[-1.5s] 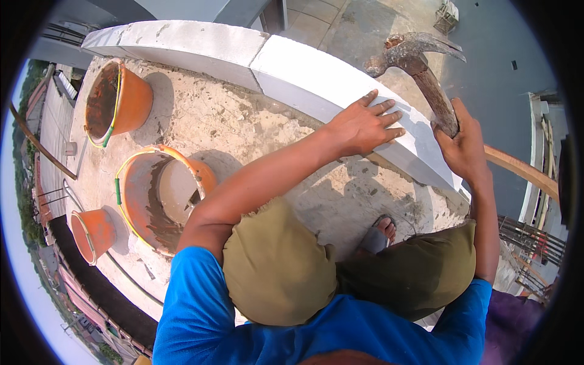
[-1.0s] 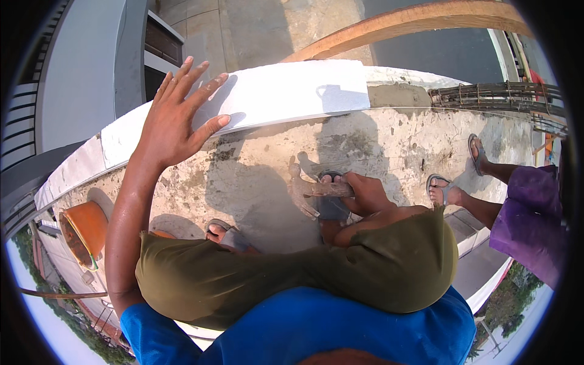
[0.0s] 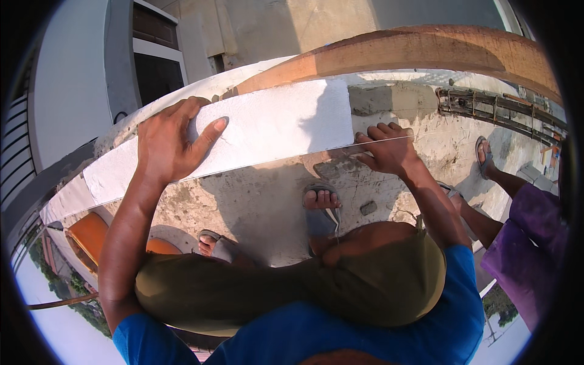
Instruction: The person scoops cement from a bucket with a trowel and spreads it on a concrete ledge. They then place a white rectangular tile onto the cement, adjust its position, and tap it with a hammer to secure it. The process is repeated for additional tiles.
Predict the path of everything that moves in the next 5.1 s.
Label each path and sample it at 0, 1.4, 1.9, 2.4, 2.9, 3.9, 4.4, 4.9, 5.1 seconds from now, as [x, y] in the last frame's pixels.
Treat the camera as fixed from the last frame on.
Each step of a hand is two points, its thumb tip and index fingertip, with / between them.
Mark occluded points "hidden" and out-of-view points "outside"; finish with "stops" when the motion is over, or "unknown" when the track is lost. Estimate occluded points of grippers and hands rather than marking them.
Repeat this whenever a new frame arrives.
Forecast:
claw hammer with wooden handle: [339, 152] [338, 145] [343, 165] [369, 198] [335, 163] [173, 34] [231, 72] [229, 81] [217, 81]
left hand: [223, 122]/[202, 107] [224, 116]/[203, 99] [233, 191]/[210, 115] [203, 98]/[212, 72] [230, 88]/[251, 79] [120, 170]/[105, 143] [133, 183]/[125, 154] stops
right hand: [361, 157]/[361, 137] [353, 155]/[354, 135] [364, 175]/[369, 160] [375, 192]/[382, 178] [359, 196]/[366, 183] [198, 12]/outside [244, 54]/[244, 57] [234, 56]/[234, 61] [221, 55]/[220, 62]

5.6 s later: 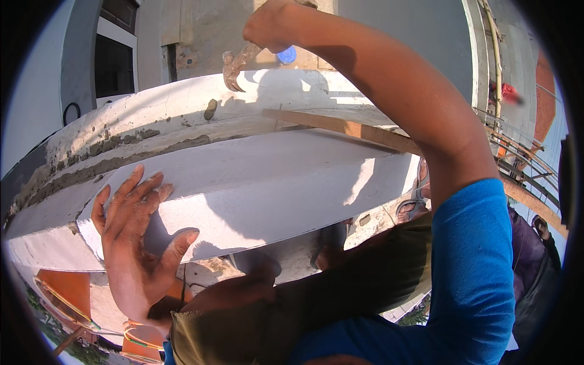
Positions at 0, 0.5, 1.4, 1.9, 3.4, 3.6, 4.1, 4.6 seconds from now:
claw hammer with wooden handle: [245, 57] outside [383, 194] [350, 196] [331, 189] [321, 201] [330, 185] [323, 200]
left hand: [198, 232]/[165, 192] [303, 224]/[278, 147] [399, 145]/[371, 118] [351, 202]/[399, 149] [361, 183]/[389, 132] [315, 172]/[302, 103] [302, 176]/[277, 113] [298, 172]/[270, 108]
right hand: [280, 39]/[271, 41] [403, 29]/[380, 9] [376, 212]/[376, 204] [359, 211]/[364, 197] [350, 197]/[350, 183] [339, 211]/[339, 195] [346, 193]/[345, 179] [345, 206]/[343, 192]

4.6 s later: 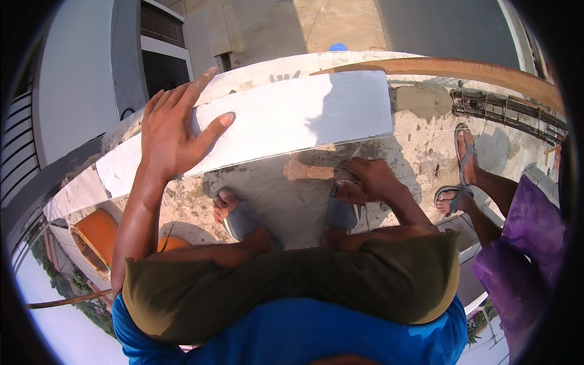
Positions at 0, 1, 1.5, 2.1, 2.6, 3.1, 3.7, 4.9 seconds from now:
claw hammer with wooden handle: [319, 172] [414, 161] [296, 192] [172, 145] [107, 167] [105, 156] [212, 198] [317, 170]
left hand: [231, 121]/[210, 75] [225, 129]/[205, 90] [128, 204]/[128, 207] [148, 162]/[149, 169] [142, 153]/[145, 163] [151, 152]/[145, 168] [130, 191]/[138, 173] [136, 185]/[143, 172]
right hand: [347, 182]/[344, 166] [404, 173]/[404, 164] [327, 203]/[314, 184] [229, 168]/[199, 126] [126, 176]/[110, 152] [130, 166]/[109, 146] [252, 205]/[231, 179] [332, 184]/[336, 166]

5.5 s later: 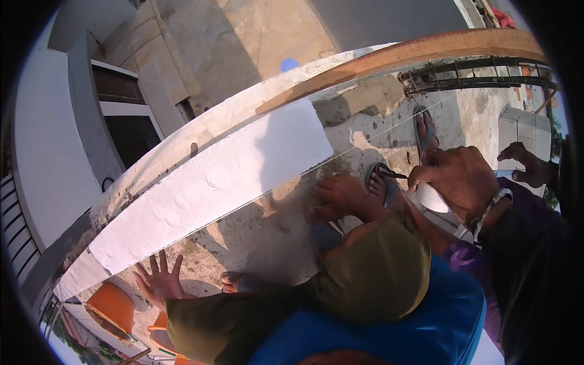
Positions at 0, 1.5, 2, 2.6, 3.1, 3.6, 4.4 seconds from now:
claw hammer with wooden handle: [297, 196] [273, 222] stops
steel trowel with wooden handle: [196, 333] [196, 333] [196, 333] [196, 333] [196, 333] [188, 334] [241, 324]
left hand: [133, 273]/[139, 253] outside outside outside outside outside outside
right hand: [318, 210]/[318, 196] [323, 299]/[323, 284] [267, 242]/[266, 232] [163, 241]/[165, 227] outside/[180, 357] [207, 348]/[193, 333] [271, 325]/[261, 318]

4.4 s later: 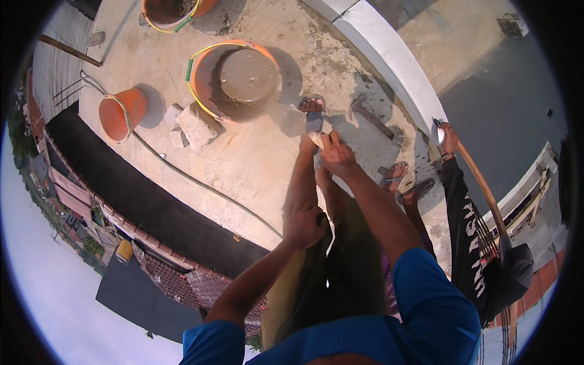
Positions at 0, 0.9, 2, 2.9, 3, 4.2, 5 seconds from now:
steel trowel with wooden handle: [301, 128] [358, 109] [301, 23] [338, 58] [340, 59] [367, 91] [363, 57]
orange bucket of smooth wet cement: [235, 81] [235, 81] [235, 81] [235, 81] [235, 81] [235, 81] [223, 102]
left hand: [324, 221]/[320, 213] [297, 223]/[295, 216] [322, 226]/[320, 221] [310, 228]/[311, 220] [310, 228]/[311, 221] [218, 128]/[223, 133] [190, 129]/[199, 124]
right hand: [324, 150]/[325, 140] [357, 126]/[361, 125] [305, 21]/[301, 28] [343, 63]/[340, 70] [346, 66]/[343, 73] [373, 97]/[363, 101] [373, 79]/[377, 67]

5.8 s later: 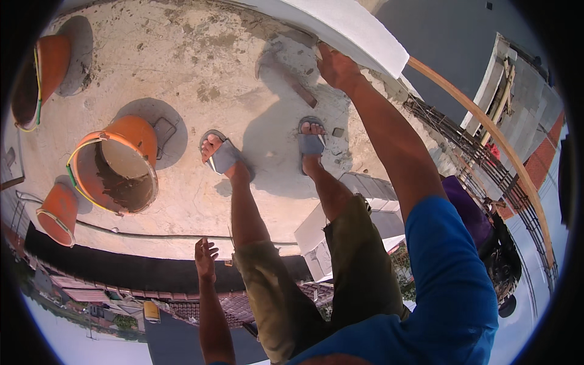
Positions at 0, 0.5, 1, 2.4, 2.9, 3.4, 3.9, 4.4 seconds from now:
steel trowel with wooden handle: [306, 44] [374, 91] [328, 82] [303, 55] [306, 62] [195, 51] [88, 41] [286, 111]
orange bucket of dark mortar: [39, 79] [39, 79] [39, 79] [39, 79] [39, 79] [37, 83] [88, 58] [120, 56]
left hand: [203, 240]/[206, 239] [229, 230]/[228, 232] [270, 96]/[253, 101] [332, 184]/[318, 168] [323, 160]/[308, 151] [42, 110]/[50, 105] [70, 111]/[66, 113] [71, 83]/[77, 85]
right hand: [321, 64]/[323, 48] [379, 116]/[381, 104] [304, 89]/[315, 90] [313, 64]/[314, 59] [311, 74]/[314, 70] [225, 76]/[225, 70] [122, 37]/[122, 19] [295, 118]/[301, 110]

